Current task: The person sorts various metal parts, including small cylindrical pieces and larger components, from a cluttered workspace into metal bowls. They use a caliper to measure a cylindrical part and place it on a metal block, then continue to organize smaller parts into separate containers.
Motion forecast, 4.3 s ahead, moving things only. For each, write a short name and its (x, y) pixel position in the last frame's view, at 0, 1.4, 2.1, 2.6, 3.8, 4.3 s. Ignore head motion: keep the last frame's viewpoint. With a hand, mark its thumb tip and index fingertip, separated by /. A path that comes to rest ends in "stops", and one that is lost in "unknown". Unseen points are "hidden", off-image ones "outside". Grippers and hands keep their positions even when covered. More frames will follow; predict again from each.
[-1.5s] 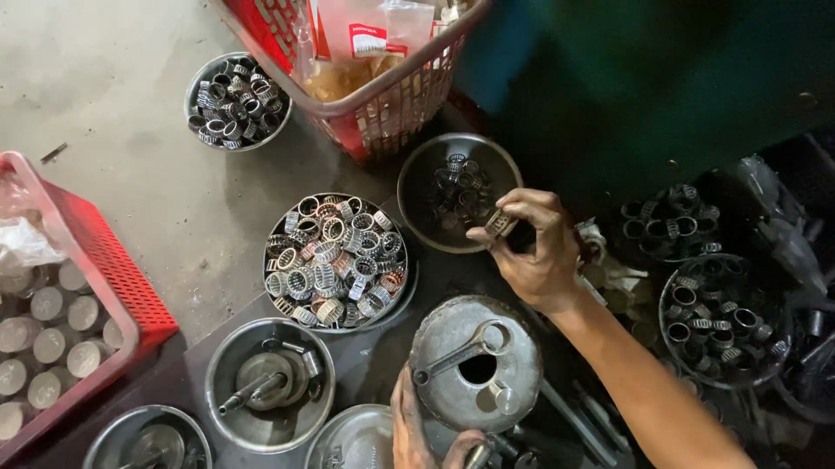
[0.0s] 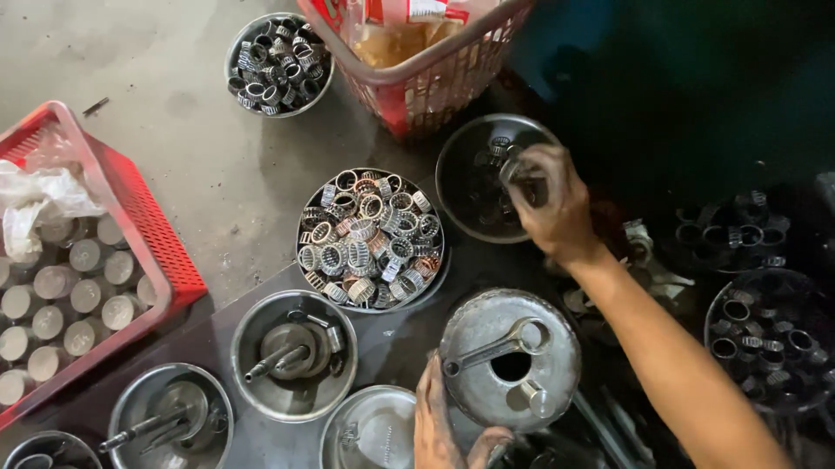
small needle bearing cage: (518, 169) (520, 140) (535, 133) (533, 181) (581, 181) (578, 210)
left hand: (517, 433)/(437, 363) (515, 433)/(432, 360) (518, 435)/(437, 359) (516, 440)/(436, 363) (512, 435)/(440, 362) (500, 438)/(447, 364)
right hand: (512, 183)/(523, 155) (518, 152)/(526, 130) (529, 152)/(531, 142) (529, 189)/(541, 169) (572, 188)/(593, 176) (566, 225)/(592, 200)

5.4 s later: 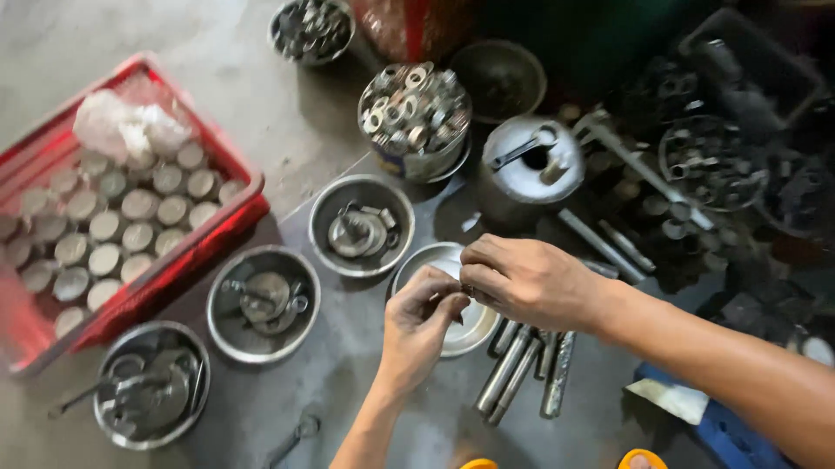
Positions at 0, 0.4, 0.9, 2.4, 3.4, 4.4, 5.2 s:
small needle bearing cage: (463, 290) (405, 291) (411, 303) (413, 296) (408, 291) (399, 286) (420, 294)
left hand: (461, 300)/(467, 294) (407, 298)/(409, 294) (412, 307)/(415, 305) (412, 306)/(413, 298) (409, 299)/(410, 293) (404, 295)/(403, 287) (426, 305)/(425, 294)
right hand: (469, 292)/(463, 276) (441, 296)/(439, 293) (427, 305)/(416, 301) (429, 296)/(431, 300) (422, 313)/(426, 310) (418, 309)/(417, 302) (429, 300)/(433, 298)

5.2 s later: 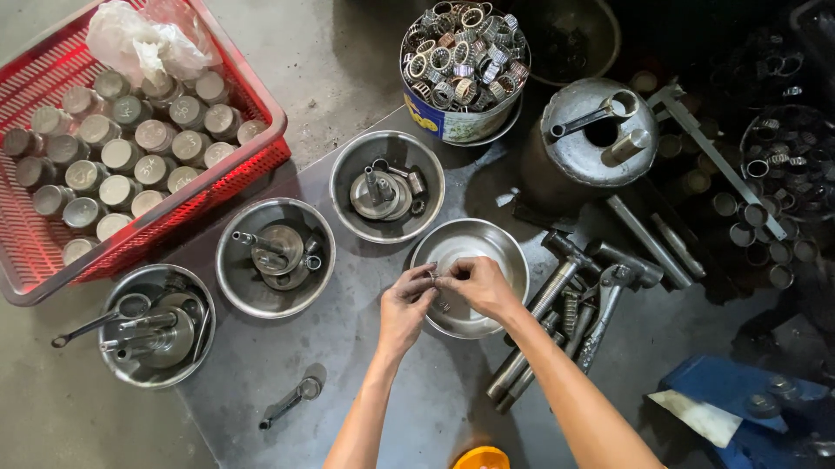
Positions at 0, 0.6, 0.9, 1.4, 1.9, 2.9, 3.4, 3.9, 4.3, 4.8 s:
small needle bearing cage: (433, 278) (419, 272) (428, 273) (430, 274) (417, 275) (430, 274) (442, 270) (450, 266) (433, 261) (428, 266)
metal pliers: (608, 305) (608, 305) (608, 305) (608, 305) (608, 305) (608, 305) (608, 305) (604, 295) (637, 269) (504, 268)
left hand: (437, 291)/(438, 280) (424, 282)/(422, 273) (431, 284)/(429, 274) (435, 291)/(437, 283) (424, 286)/(421, 278) (433, 287)/(434, 276) (446, 283)/(447, 274) (454, 278)/(453, 267) (432, 268)/(434, 260) (418, 266)/(425, 267)
right hand: (442, 285)/(446, 283) (432, 290)/(436, 286) (440, 276)/(439, 283) (432, 285)/(437, 286) (422, 273)/(423, 281) (436, 277)/(443, 288) (501, 265)/(500, 263) (583, 288)/(606, 293) (695, 250)/(609, 232) (483, 257)/(471, 286)

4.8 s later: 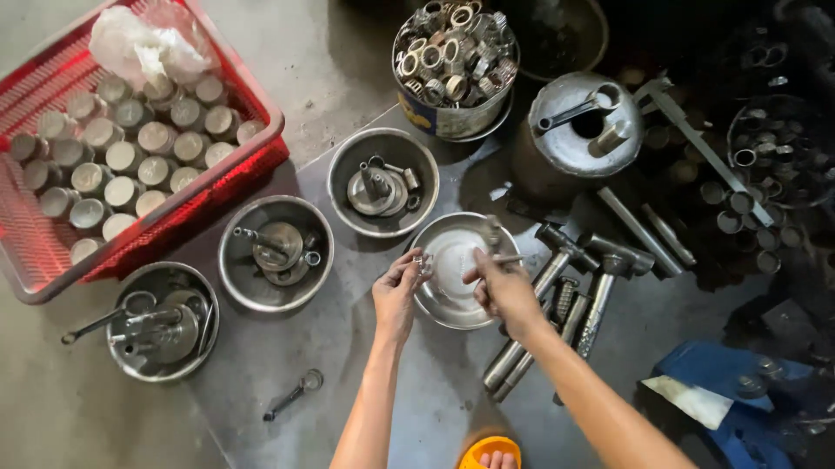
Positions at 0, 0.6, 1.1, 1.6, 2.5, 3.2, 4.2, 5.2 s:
small needle bearing cage: (425, 262) (439, 269) (438, 267) (438, 265) (428, 267) (399, 261) (432, 264) (413, 265)
metal pliers: (497, 255) (467, 275) (465, 275) (461, 278) (452, 278) (409, 354) (405, 368) (405, 368)
left hand: (416, 262)/(422, 264) (434, 267)/(439, 264) (437, 263)/(444, 268) (437, 262)/(443, 270) (427, 258)/(433, 276) (402, 265)/(406, 269) (432, 277)/(434, 266) (417, 274)/(417, 267)
right hand: (478, 249)/(469, 279) (467, 290)/(481, 290) (464, 291)/(479, 301) (463, 289)/(473, 293) (459, 293)/(465, 289) (418, 351)/(409, 338) (440, 275)/(441, 263) (441, 279)/(446, 278)

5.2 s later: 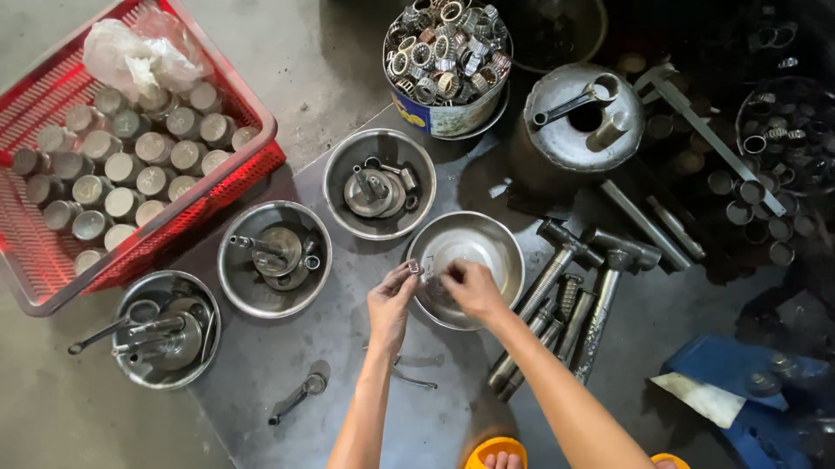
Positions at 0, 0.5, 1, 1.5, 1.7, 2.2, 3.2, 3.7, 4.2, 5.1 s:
small needle bearing cage: (412, 267) (426, 264) (414, 263) (429, 266) (429, 267) (434, 275) (401, 264) (424, 268) (432, 269) (415, 255)
metal pliers: (402, 373) (402, 373) (402, 373) (402, 373) (402, 373) (402, 373) (402, 373) (402, 373) (402, 373) (461, 371)
left hand: (416, 277)/(417, 269) (431, 282)/(433, 273) (419, 274)/(419, 264) (430, 282)/(429, 271) (431, 284)/(433, 274) (436, 289)/(439, 281) (404, 274)/(404, 266) (429, 280)/(426, 270) (435, 282)/(434, 272) (409, 261)/(421, 259)
right hand: (441, 281)/(446, 280) (435, 275)/(441, 277) (438, 288)/(439, 283) (434, 275)/(440, 280) (435, 275)/(443, 281) (437, 281)/(441, 278) (437, 292)/(437, 282) (440, 271)/(445, 281) (437, 277)/(452, 294) (455, 373)/(485, 370)

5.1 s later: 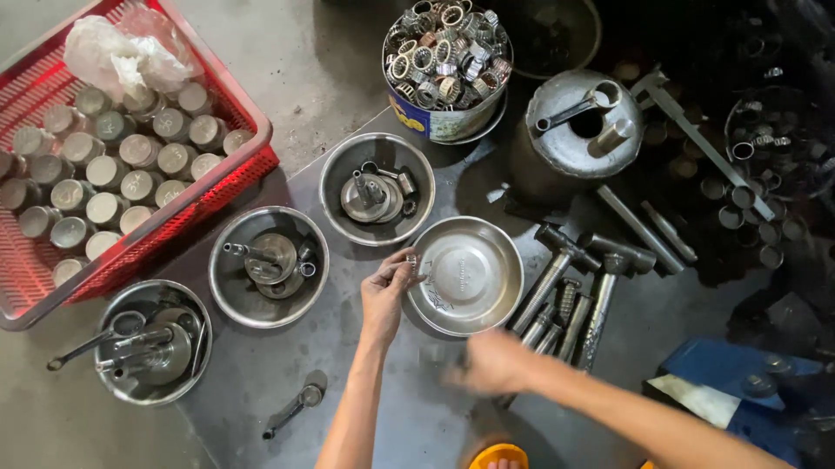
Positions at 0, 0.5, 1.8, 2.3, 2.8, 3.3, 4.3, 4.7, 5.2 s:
small needle bearing cage: (411, 259) (434, 270) (430, 267) (372, 257) (389, 270) (404, 267) (429, 272) (405, 265) (400, 269)
metal pliers: (459, 375) (454, 275) (448, 275) (423, 329) (396, 382) stops
left hand: (406, 266)/(417, 264) (432, 265)/(437, 266) (428, 258)/(432, 276) (368, 256)/(381, 270) (393, 272)/(396, 282) (403, 275)/(405, 266) (429, 285)/(436, 275) (408, 273)/(410, 268) (405, 276)/(404, 270)
right hand: (453, 378)/(483, 374) (463, 284)/(473, 284) (462, 289)/(470, 283) (440, 323)/(437, 317) (435, 312)/(437, 296) (436, 284)/(435, 277) (432, 274)/(437, 269) (431, 303)/(429, 284) (432, 280)/(433, 273)

